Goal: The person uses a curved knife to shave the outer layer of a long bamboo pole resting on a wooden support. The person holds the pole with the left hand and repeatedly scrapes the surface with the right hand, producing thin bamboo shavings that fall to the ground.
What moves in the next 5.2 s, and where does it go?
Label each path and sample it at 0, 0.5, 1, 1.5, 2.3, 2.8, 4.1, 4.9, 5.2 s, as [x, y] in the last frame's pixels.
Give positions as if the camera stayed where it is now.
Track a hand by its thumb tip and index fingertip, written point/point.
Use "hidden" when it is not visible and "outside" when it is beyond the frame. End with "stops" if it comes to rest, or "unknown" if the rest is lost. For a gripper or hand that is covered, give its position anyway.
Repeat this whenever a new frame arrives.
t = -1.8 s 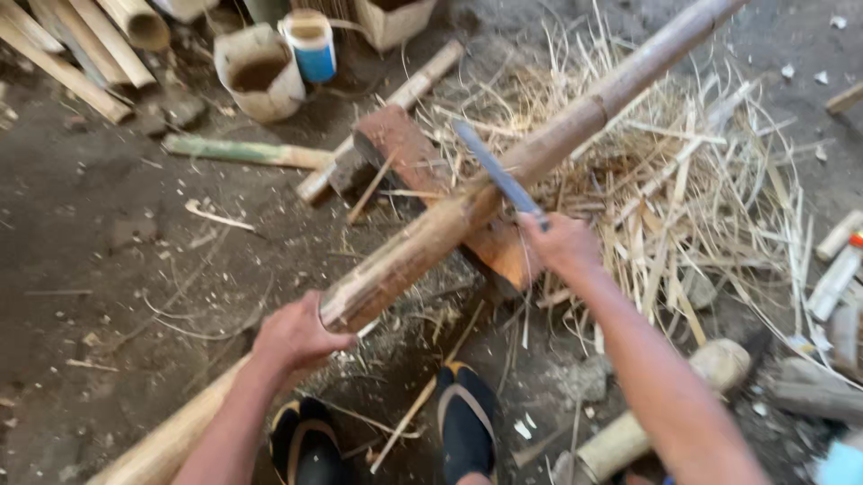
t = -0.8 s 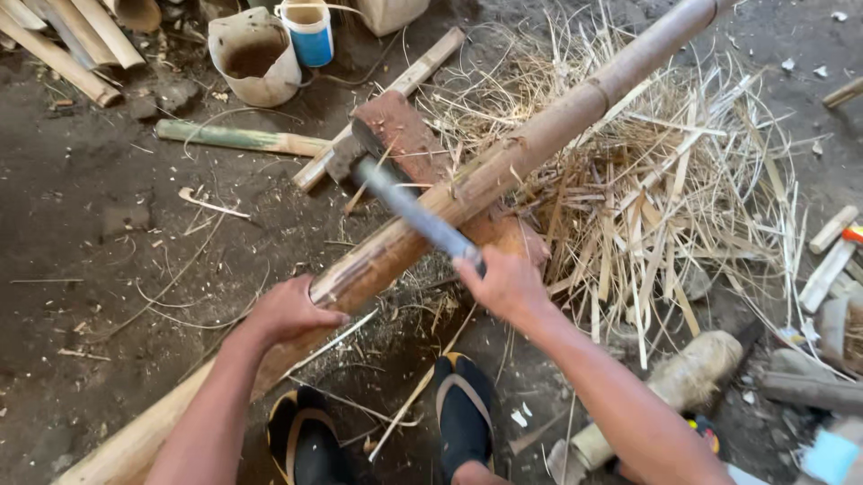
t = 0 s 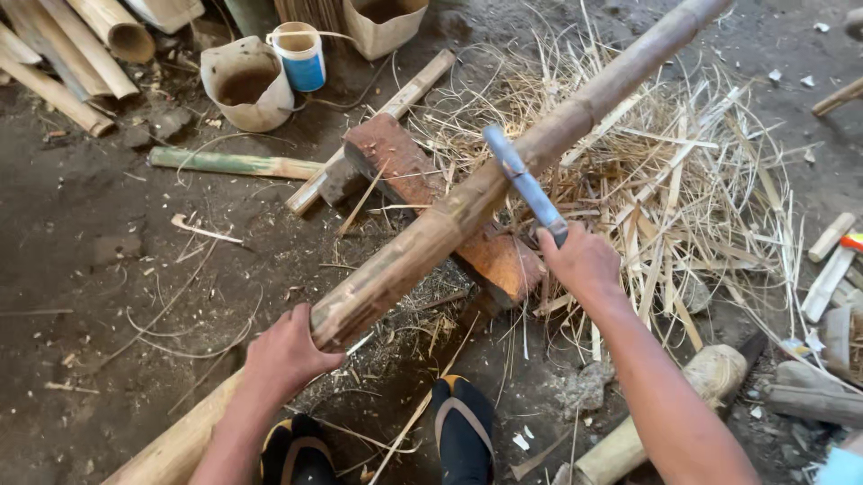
long bamboo pole: [421, 245] [422, 248] [431, 259] [413, 259] [423, 256] [410, 258] [436, 268] [410, 271] [418, 268]
curved steel knife: [527, 187] [427, 250] [472, 214] [434, 239] [483, 196] [443, 223] [478, 221] [451, 236] [403, 315]
left hand: [340, 356]/[307, 308] [350, 364]/[312, 329] [353, 365]/[321, 324] [352, 361]/[318, 320] [347, 353]/[331, 318] [346, 353]/[330, 324] [352, 380]/[318, 346] [348, 376]/[321, 336] [348, 373]/[319, 328]
right hand: [539, 225]/[570, 233] [460, 288]/[485, 310] [476, 259]/[505, 270] [460, 291]/[490, 298] [488, 244]/[512, 276] [475, 261]/[500, 275] [487, 268]/[515, 285] [469, 284]/[500, 284] [454, 333]/[483, 326]

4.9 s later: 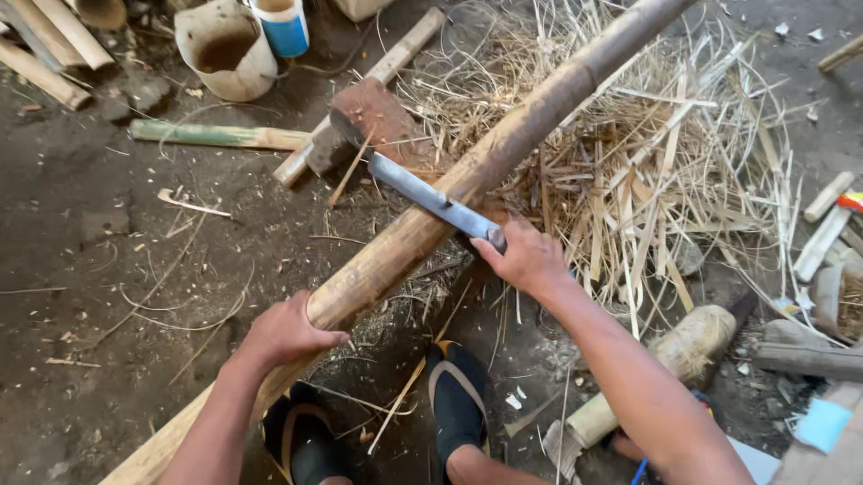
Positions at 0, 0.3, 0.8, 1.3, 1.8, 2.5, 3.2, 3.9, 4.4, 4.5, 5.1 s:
long bamboo pole: [402, 244] [410, 240] [401, 242] [395, 244] [392, 251] [393, 245] [396, 242] [358, 250] [368, 266] [367, 267] [362, 288]
curved steel knife: [442, 206] [396, 288] [422, 229] [368, 283] [382, 305] [419, 213] [481, 171] [480, 152] [490, 171] [484, 174] [407, 229]
left hand: [342, 349]/[314, 311] [343, 346]/[311, 303] [336, 344]/[320, 311] [331, 341]/[290, 309] [329, 343]/[293, 312] [332, 345]/[292, 319] [342, 340]/[299, 314] [343, 311]/[315, 244] [348, 332]/[327, 266] [338, 342]/[317, 274] [381, 322]/[359, 266]
right hand: [461, 254]/[493, 254] [447, 304]/[476, 296] [463, 265]/[491, 272] [412, 302]/[445, 299] [434, 316]/[465, 308] [452, 248]/[481, 260] [487, 217]/[520, 225] [506, 181]/[537, 195] [507, 205]/[532, 230] [501, 219]/[529, 240] [434, 278]/[465, 284]

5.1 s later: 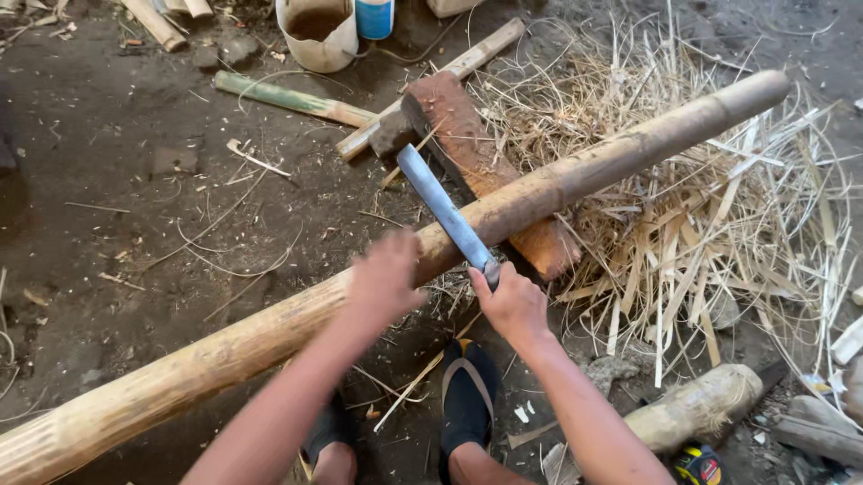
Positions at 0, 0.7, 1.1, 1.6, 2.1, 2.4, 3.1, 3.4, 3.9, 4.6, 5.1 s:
long bamboo pole: [398, 268] [385, 266] [396, 277] [397, 270] [402, 267] [405, 268] [414, 270] [421, 264] stops
curved steel knife: [450, 218] [479, 206] [491, 230] [432, 251] [466, 233] [409, 286] [452, 243] [507, 215] [479, 220] [493, 213] [547, 195]
left hand: [411, 304]/[398, 246] [344, 322]/[318, 265] [355, 330]/[328, 284] [363, 329]/[332, 282] [367, 324]/[337, 277] [370, 323]/[342, 274] [375, 326]/[344, 275] [378, 324]/[346, 275] [378, 319]/[347, 270] [373, 321]/[346, 276] [372, 313]/[343, 272]
right hand: [469, 270]/[497, 282] [486, 261]/[507, 282] [495, 277]/[514, 299] [464, 294]/[489, 305] [489, 276]/[518, 283] [459, 313]/[492, 311] [492, 279]/[518, 295] [511, 263]/[534, 287] [509, 269]/[531, 292] [491, 280]/[513, 301] [541, 240]/[548, 283]

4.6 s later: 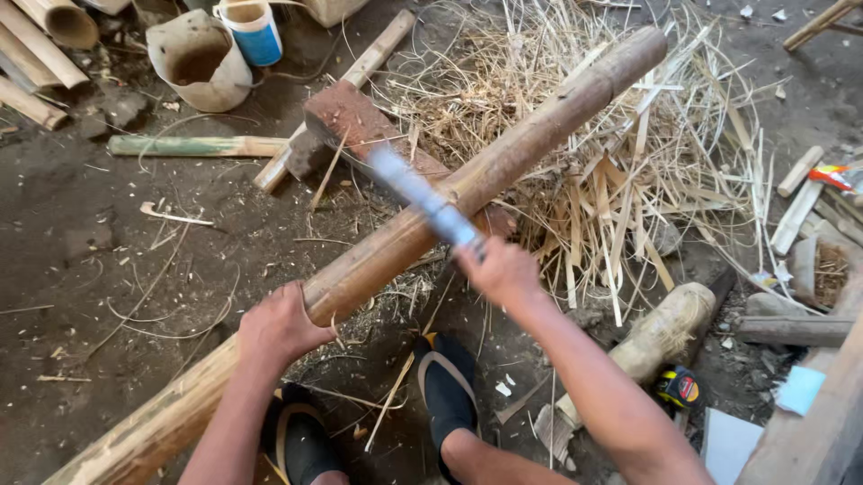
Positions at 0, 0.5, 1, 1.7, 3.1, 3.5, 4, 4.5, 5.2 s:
long bamboo pole: [367, 265] [371, 270] [370, 253] [343, 273] [361, 267] [383, 265] [383, 272] [370, 269] [362, 278]
curved steel knife: [433, 206] [481, 177] [493, 163] [375, 251] [425, 190] [478, 177] [469, 187] [444, 193] [420, 221]
left hand: [337, 338]/[302, 300] [335, 331]/[298, 296] [328, 330]/[290, 298] [326, 330]/[286, 289] [336, 332]/[292, 290] [344, 342]/[306, 307] [343, 344]/[304, 309] [338, 340]/[299, 312] [331, 344]/[291, 305]
right hand: [444, 271]/[473, 286] [484, 222]/[502, 261] [504, 211]/[527, 235] [420, 269]/[452, 270] [452, 242]/[476, 260] [484, 219]/[511, 236] [474, 233]/[501, 256] [475, 235]/[498, 259] [449, 269]/[473, 287]

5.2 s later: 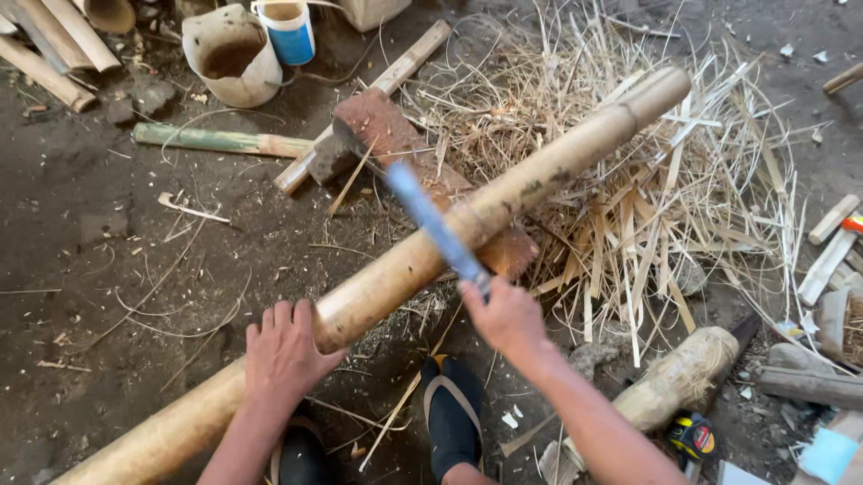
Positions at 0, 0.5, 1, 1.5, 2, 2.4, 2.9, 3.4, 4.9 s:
long bamboo pole: [378, 287] [385, 280] [381, 285] [372, 280] [372, 275] [351, 269] [349, 273] [361, 291] [359, 282]
curved steel knife: [441, 234] [414, 262] [396, 306] [424, 259] [496, 182] [457, 189] [435, 229] [457, 227] [391, 300]
left hand: [341, 351]/[304, 308] [345, 351]/[308, 312] [345, 349]/[307, 318] [335, 344]/[304, 312] [333, 339]/[303, 307] [323, 331]/[307, 309] [323, 336]/[276, 303] [332, 344]/[295, 315] [324, 336]/[293, 309]
right hand: [467, 287]/[488, 306] [454, 303]/[483, 313] [447, 302]/[477, 304] [458, 286]/[486, 292] [495, 229]/[530, 246] [473, 247]/[498, 265] [451, 285]/[483, 288] [468, 277]/[493, 299] [445, 298]/[476, 309]

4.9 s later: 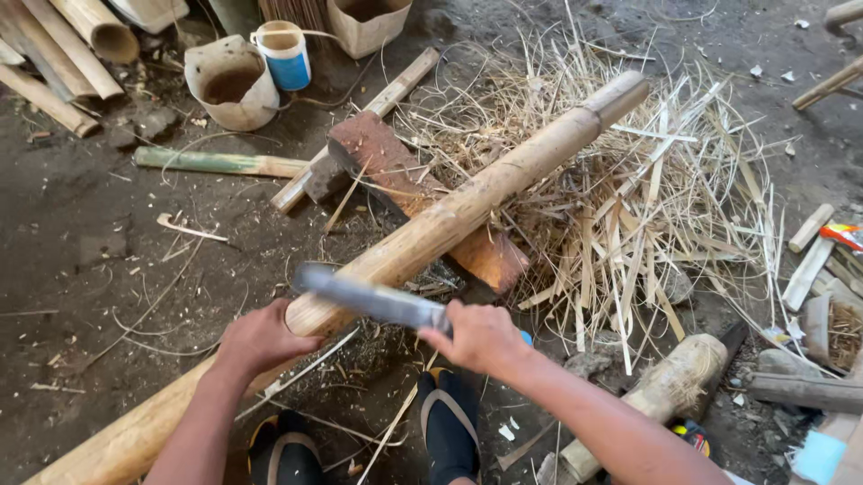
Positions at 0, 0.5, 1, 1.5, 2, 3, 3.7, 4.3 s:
long bamboo pole: [353, 287] [342, 294] [338, 285] [337, 280] [323, 276] [338, 276] stops
curved steel knife: [386, 303] [407, 278] [493, 180] [437, 209] [473, 191] [467, 192] [424, 238] [416, 245]
left hand: [320, 340]/[289, 315] [314, 336]/[290, 317] [317, 334]/[291, 313] [303, 323]/[289, 310] [312, 331]/[287, 309] [313, 339]/[278, 301] stops
right hand: [439, 299]/[469, 309] [444, 300]/[476, 298] [501, 225]/[522, 259] [462, 250]/[494, 255] [496, 246]/[518, 252] [487, 250]/[510, 254] [469, 283]/[488, 284] [460, 283]/[474, 279]

